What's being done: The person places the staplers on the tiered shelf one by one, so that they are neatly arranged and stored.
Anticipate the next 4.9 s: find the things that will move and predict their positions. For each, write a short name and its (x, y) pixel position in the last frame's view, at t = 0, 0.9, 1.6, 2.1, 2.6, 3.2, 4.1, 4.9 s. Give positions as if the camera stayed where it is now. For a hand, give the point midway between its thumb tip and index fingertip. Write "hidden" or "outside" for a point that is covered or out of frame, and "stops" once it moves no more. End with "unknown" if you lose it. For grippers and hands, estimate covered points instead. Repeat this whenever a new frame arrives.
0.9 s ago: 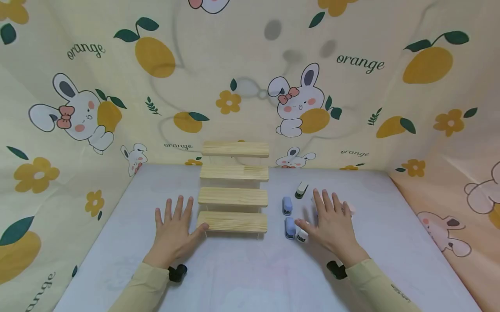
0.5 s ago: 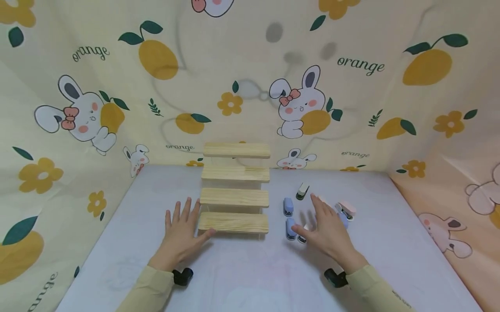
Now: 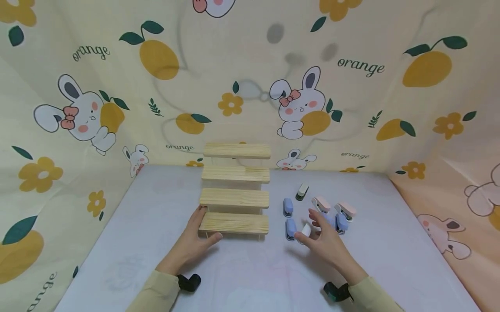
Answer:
white mini stapler: (305, 231) (305, 232) (305, 232) (305, 220) (282, 186) (229, 153) (213, 146) (214, 147)
right hand: (307, 220) (306, 229) (306, 232) (304, 219) (283, 185) (233, 152) (217, 145) (262, 175)

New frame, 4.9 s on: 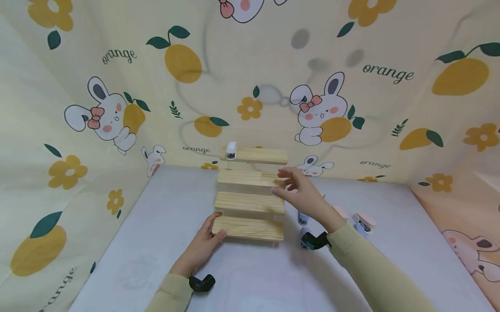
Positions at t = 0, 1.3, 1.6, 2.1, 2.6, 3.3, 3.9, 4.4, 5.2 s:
blue mini stapler: (304, 237) (306, 236) (305, 237) (306, 237) (306, 230) (307, 198) (276, 165) (257, 150) (255, 150)
right hand: (280, 180) (309, 232) (308, 233) (308, 233) (309, 228) (310, 195) (280, 163) (261, 148) (260, 148)

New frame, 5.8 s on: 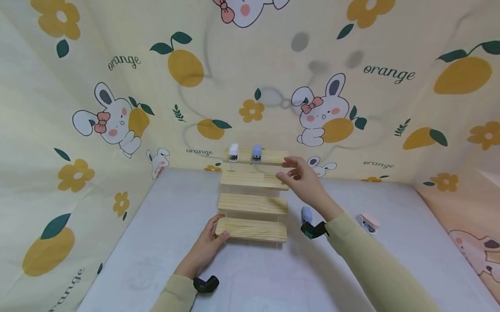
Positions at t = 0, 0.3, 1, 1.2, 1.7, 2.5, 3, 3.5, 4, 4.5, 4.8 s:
blue mini stapler: (306, 215) (306, 215) (306, 215) (307, 214) (307, 213) (305, 216) (306, 214) (306, 207) (307, 188) (301, 163) (294, 153)
right hand: (285, 166) (299, 184) (309, 207) (308, 209) (309, 210) (308, 213) (309, 211) (309, 204) (309, 186) (305, 160) (298, 150)

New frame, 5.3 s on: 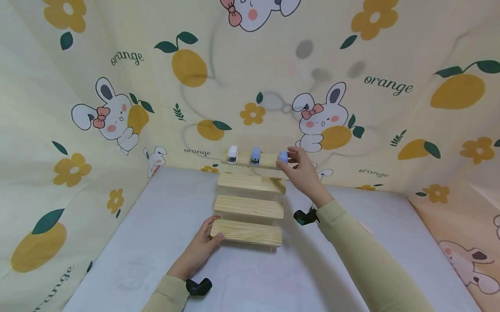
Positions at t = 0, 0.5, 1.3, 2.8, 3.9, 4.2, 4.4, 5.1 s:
white and green mini stapler: (317, 206) (317, 206) (317, 206) (318, 204) (310, 193) (303, 193) (296, 194) (269, 193)
right hand: (288, 155) (289, 156) (312, 183) (319, 204) (310, 192) (301, 192) (296, 194) (269, 193)

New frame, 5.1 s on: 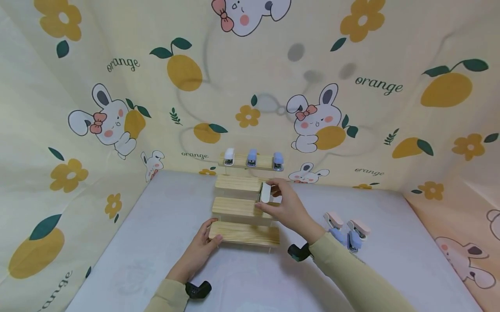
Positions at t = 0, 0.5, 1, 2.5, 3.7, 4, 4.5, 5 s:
white and green mini stapler: (264, 193) (250, 189) (232, 181) (227, 180) stops
right hand: (265, 193) (250, 188) (234, 179) (249, 188) (334, 224) (336, 228) (334, 233) (334, 238)

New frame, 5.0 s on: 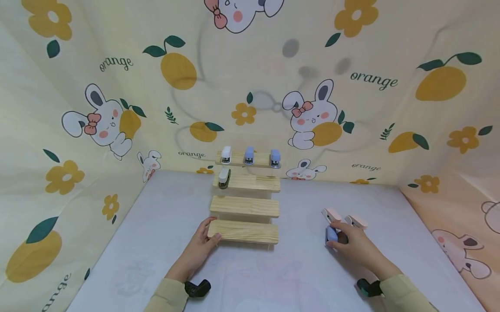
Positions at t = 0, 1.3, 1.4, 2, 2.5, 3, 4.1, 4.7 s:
blue mini stapler: (331, 236) (316, 209) (313, 205) (283, 190) (262, 185) (252, 183) (247, 178) (246, 179)
right hand: (332, 234) (317, 206) (314, 204) (286, 190) (264, 184) (256, 183) (253, 181) (268, 187)

